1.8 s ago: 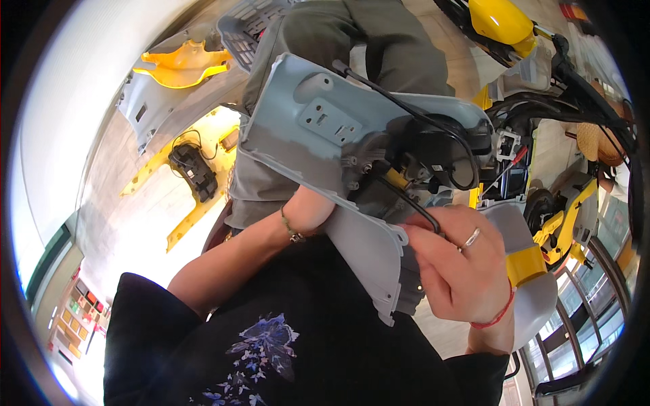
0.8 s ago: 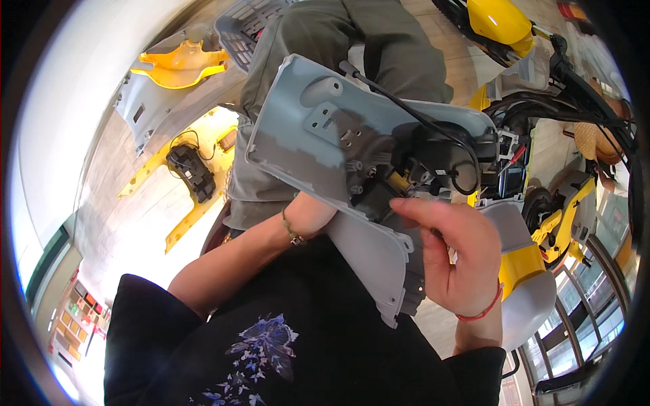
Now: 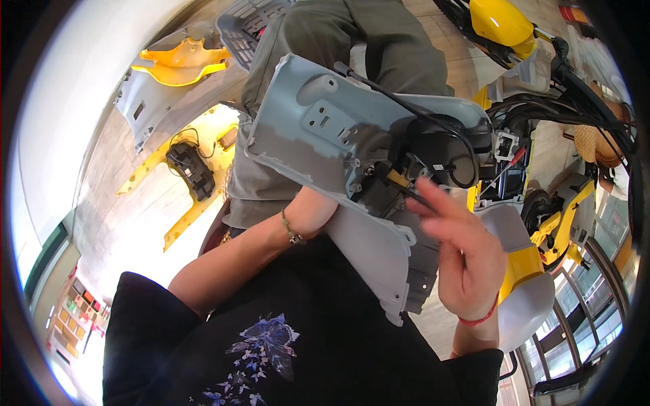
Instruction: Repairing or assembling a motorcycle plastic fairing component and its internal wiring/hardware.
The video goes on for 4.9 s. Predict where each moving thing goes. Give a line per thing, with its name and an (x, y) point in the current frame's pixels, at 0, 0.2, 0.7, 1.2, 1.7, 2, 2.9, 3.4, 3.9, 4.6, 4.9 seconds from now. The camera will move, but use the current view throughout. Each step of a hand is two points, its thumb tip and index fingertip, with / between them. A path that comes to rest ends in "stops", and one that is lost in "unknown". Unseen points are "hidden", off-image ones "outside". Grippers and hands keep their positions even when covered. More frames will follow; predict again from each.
gray plastic fairing with wiring: (363, 171) (364, 172) (369, 179) stops
black hex key: (413, 196) (407, 203) (424, 208) (421, 218) (430, 208) (420, 210) (433, 227) (425, 219) (422, 220) (425, 221) (419, 208)
left hand: (347, 173)/(362, 157) (351, 173)/(366, 159) (355, 174)/(370, 161) (358, 176)/(372, 164) (363, 178)/(378, 167) (365, 181)/(380, 171) (367, 181)/(383, 174) (365, 183)/(380, 176) (365, 184)/(381, 178) stops
right hand: (427, 243)/(422, 221) (429, 251)/(416, 234) (446, 237)/(442, 197) (439, 235)/(443, 209) (430, 266)/(430, 228) (455, 228)/(446, 202) (459, 249)/(463, 223) (441, 238)/(450, 215) (438, 239)/(443, 208) (443, 247)/(459, 194) (451, 248)/(439, 214)

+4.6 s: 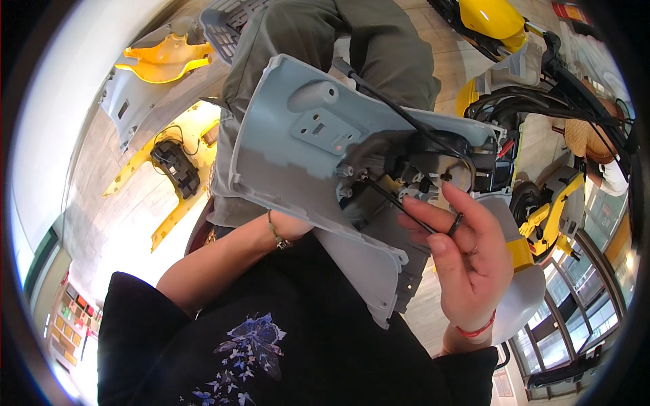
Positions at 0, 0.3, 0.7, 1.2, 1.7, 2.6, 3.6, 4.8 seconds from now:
black hex key: (408, 214) (402, 201) (405, 209) (418, 200) (415, 204) (395, 201) (408, 207) (407, 215)
left hand: (348, 178)/(365, 175) (348, 179)/(365, 175) (347, 180)/(364, 176) (347, 180)/(364, 179) (349, 182)/(366, 182) (348, 185)/(365, 186) (354, 184)/(372, 189) (360, 178)/(378, 186)
right hand: (428, 240)/(443, 187) (436, 240)/(422, 207) (421, 254)/(416, 225) (428, 250)/(421, 220) (439, 228)/(432, 194) (429, 240)/(426, 207) (439, 236)/(431, 215) (410, 268)/(408, 250)

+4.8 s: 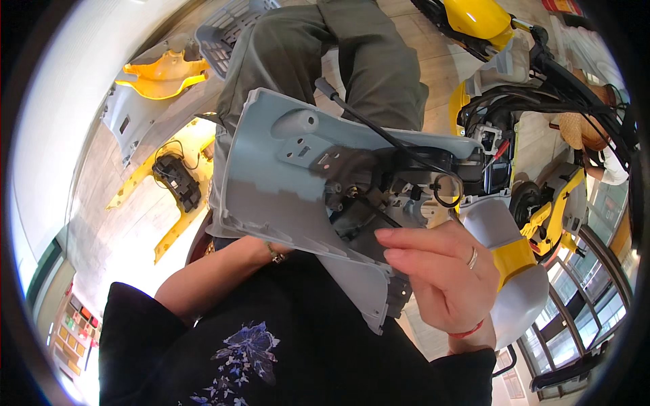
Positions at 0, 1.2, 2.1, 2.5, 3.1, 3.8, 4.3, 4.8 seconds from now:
gray plastic fairing with wiring: (345, 195) (350, 198) (358, 201) (355, 203) (355, 205) (348, 190) (349, 192) (351, 209)
black hex key: (388, 220) (403, 224) (401, 224) (386, 229) (387, 216) (402, 223) (394, 225) (392, 251)
left hand: (350, 187)/(369, 194) (349, 189)/(368, 198) (352, 190)/(371, 203) (352, 192)/(371, 204) (356, 194)/(374, 208) (356, 194)/(373, 211) (355, 194)/(373, 212) (353, 198)/(371, 217)
right hand: (395, 273)/(388, 254) (427, 256)/(428, 195) (419, 263)/(411, 226) (408, 270)/(392, 240) (414, 269)/(402, 251) (438, 279)/(436, 179) (418, 255)/(416, 229) (426, 235)/(397, 233)

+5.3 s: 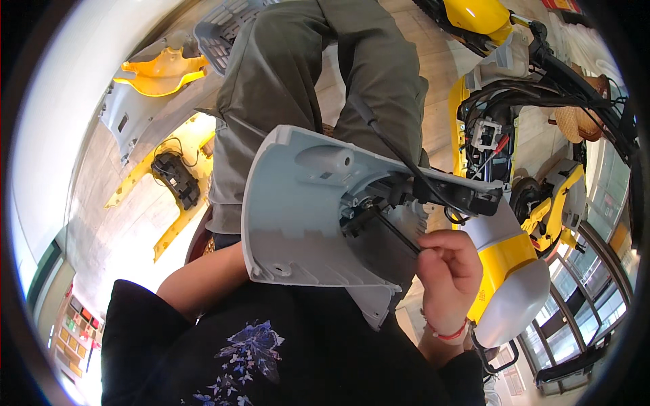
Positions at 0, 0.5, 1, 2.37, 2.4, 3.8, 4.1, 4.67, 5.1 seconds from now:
gray plastic fairing with wiring: (355, 211) (356, 209) (357, 242) (357, 236) (357, 236) (359, 249) (361, 254) (359, 247) (365, 253)
black hex key: (404, 240) (476, 259) (408, 237) (406, 232) (405, 232) (404, 256) stops
left hand: (358, 193)/(375, 212) (355, 194)/(373, 215) (373, 195)/(384, 223) (366, 182)/(388, 213) (365, 180)/(389, 213) (373, 184)/(377, 231) (374, 184)/(379, 227) (377, 188)/(380, 226) (375, 185)/(385, 229)
right hand: (418, 255)/(424, 237) (445, 283)/(433, 267) (385, 237)/(386, 219) (381, 229)/(389, 214) (380, 229)/(388, 213) (380, 236)/(390, 221) (382, 237)/(397, 227) (388, 234)/(397, 224) (388, 240)/(399, 230)

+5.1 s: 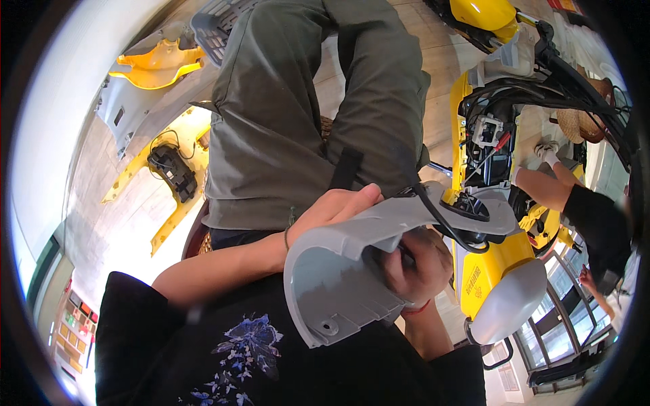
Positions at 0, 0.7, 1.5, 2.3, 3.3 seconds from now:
gray plastic fairing with wiring: (362, 252) (353, 248) (351, 243) (354, 226) (352, 226)
black hex key: (405, 254) (381, 260) (383, 249) (386, 242) (384, 243)
left hand: (373, 184)/(382, 227) (364, 183)/(385, 217) (364, 185)/(380, 218) (350, 181)/(371, 191) (351, 181)/(374, 194)
right hand: (384, 239)/(396, 230) (371, 249)/(379, 234) (381, 236)/(385, 218) (389, 227)/(391, 213) (380, 235)/(387, 209)

